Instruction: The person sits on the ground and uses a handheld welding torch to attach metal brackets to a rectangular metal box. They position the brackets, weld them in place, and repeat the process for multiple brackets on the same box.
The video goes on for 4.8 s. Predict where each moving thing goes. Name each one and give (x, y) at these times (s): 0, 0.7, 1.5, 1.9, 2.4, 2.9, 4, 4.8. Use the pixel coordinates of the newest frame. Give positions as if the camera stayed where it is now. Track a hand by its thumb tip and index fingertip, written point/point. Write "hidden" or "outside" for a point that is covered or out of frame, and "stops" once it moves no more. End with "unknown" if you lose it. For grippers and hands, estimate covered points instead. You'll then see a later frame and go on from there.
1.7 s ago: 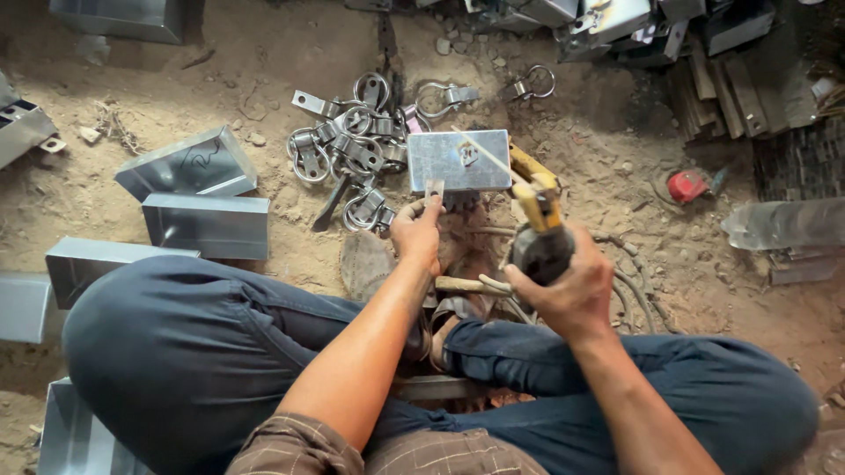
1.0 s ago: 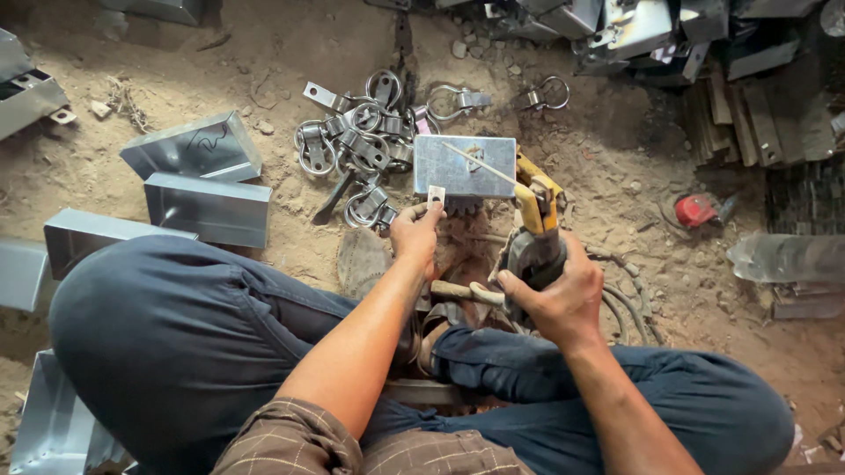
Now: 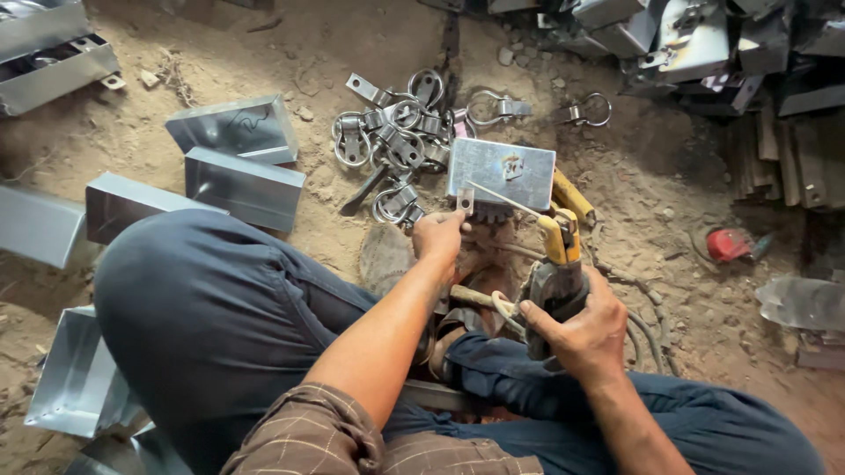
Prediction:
left hand: (460, 212)/(463, 223) (462, 213)/(463, 223) (460, 212)/(463, 223) (461, 214)/(462, 223) (461, 213)/(463, 223) (462, 215)/(464, 225) (462, 214)/(463, 224) (488, 240)/(491, 257)

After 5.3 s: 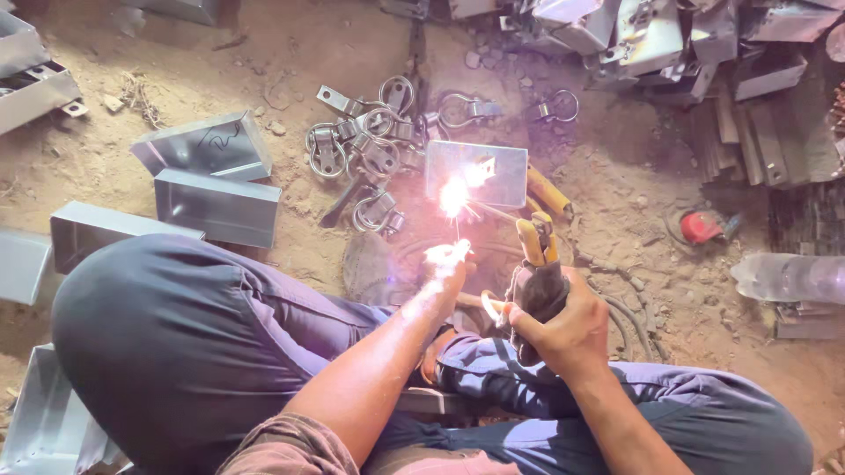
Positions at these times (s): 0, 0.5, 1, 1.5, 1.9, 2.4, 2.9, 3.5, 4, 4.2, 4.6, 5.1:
yellow and black welding electrode holder: (541, 265) (539, 265) (562, 261) (550, 262) (523, 273) (517, 272) (521, 272) (542, 267) (528, 266) (525, 269) (526, 272) (568, 262)
left hand: (466, 243)/(471, 257) (467, 246)/(471, 260) (468, 245)/(473, 260) (478, 247)/(480, 263) (485, 251)/(488, 258) (488, 253)/(489, 255) (490, 254)/(496, 257) stops
right hand: (509, 306)/(539, 281) (507, 308)/(538, 280) (523, 297)/(555, 273) (512, 300)/(543, 275) (499, 313)/(526, 282) (496, 313)/(524, 273) (499, 313)/(529, 268) (510, 304)/(546, 266) (502, 307)/(531, 271) (502, 309)/(531, 275) (504, 313)/(532, 271) (525, 299)/(559, 273)

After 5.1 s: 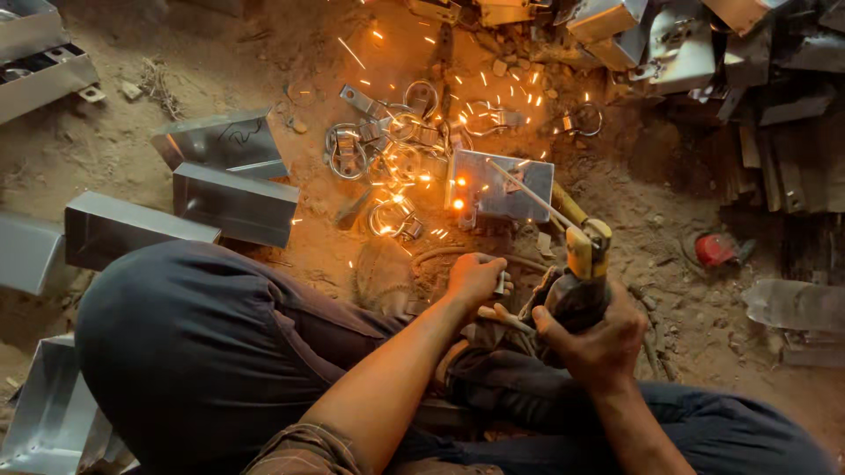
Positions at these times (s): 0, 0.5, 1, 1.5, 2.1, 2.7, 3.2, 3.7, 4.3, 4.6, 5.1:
yellow and black welding electrode holder: (584, 274) (602, 264) (608, 257) (634, 271) (615, 278) (614, 275) (614, 275) (590, 275) (580, 274) stops
left hand: (504, 260)/(506, 268) (503, 275)/(506, 258) (519, 258)/(515, 250) (514, 150)/(513, 141) (497, 173)/(512, 156) (510, 161)/(519, 145) (507, 158)/(519, 145) (505, 162)/(516, 146) (497, 160)/(515, 145) stops
right hand: (538, 308)/(574, 285) (553, 295)/(585, 271) (557, 287)/(589, 269) (577, 288)/(604, 281) (566, 287)/(586, 281) (566, 288)/(587, 280) (565, 289)/(587, 280) (544, 292)/(570, 287) (535, 293)/(565, 288) stops

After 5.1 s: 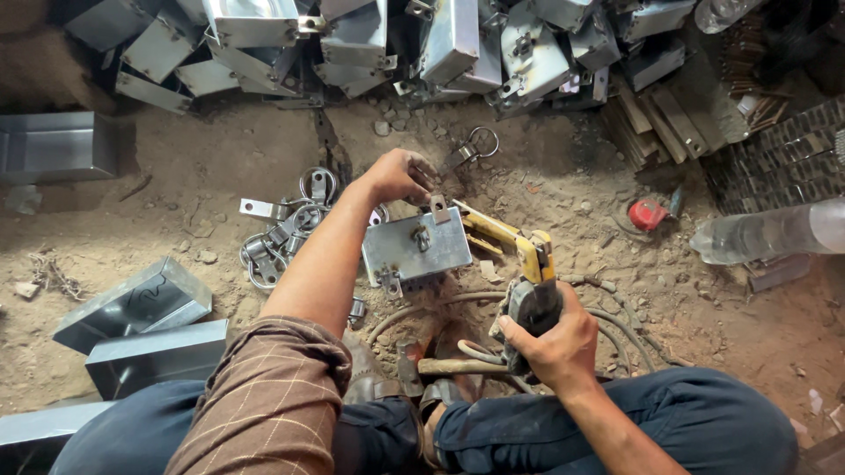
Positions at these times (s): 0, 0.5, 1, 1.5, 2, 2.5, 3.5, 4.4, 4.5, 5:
left hand: (425, 198)/(435, 177) (425, 199)/(435, 178) (424, 198)/(436, 178) (427, 196)/(434, 174) (425, 202)/(435, 180) (421, 193)/(430, 169) (424, 183)/(432, 164) (422, 189)/(425, 183) (427, 197)/(429, 190) (430, 201)/(430, 195)

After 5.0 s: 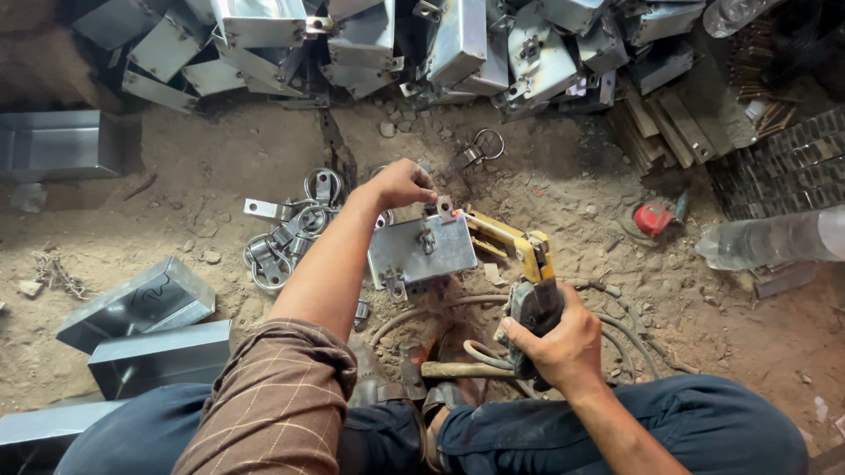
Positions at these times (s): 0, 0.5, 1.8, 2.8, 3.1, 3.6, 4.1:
yellow and black welding electrode holder: (537, 285) (534, 286) (552, 280) (548, 284) (552, 285) (606, 239) (591, 241)
left hand: (432, 200)/(432, 194) (429, 201)/(427, 191) (440, 206)/(435, 199) (440, 210)/(439, 199) (442, 212)/(438, 199) (417, 97)/(423, 90) (381, 266)/(382, 240)
right hand: (507, 320)/(534, 298) (505, 322)/(530, 296) (515, 315)/(548, 297) (513, 319)/(545, 297) (515, 319)/(546, 296) (584, 237)/(589, 239) (595, 221)/(585, 230)

